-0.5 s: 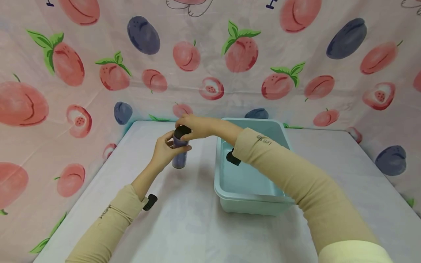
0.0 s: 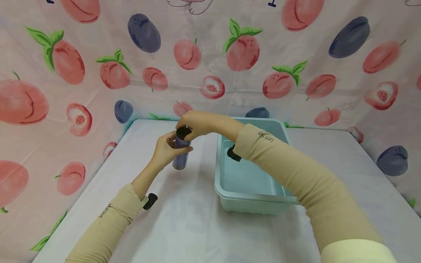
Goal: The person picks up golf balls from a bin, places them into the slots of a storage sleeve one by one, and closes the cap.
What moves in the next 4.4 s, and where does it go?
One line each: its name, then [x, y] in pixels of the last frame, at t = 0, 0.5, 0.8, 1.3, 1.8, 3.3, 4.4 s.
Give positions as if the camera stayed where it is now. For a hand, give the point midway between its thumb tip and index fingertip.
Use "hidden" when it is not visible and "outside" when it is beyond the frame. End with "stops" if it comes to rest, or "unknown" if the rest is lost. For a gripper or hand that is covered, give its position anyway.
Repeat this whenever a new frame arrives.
clear golf ball storage sleeve: [181, 153] [182, 156] [181, 157] [182, 157] [175, 158] stops
black sleeve cap: [184, 132] [185, 137] [184, 140] [182, 139] [173, 142] stops
left hand: [190, 141] [191, 145] [191, 147] [190, 147] [181, 146] [170, 143] [169, 154]
right hand: [182, 137] [186, 143] [185, 146] [182, 145] [180, 146] [178, 146] [182, 149]

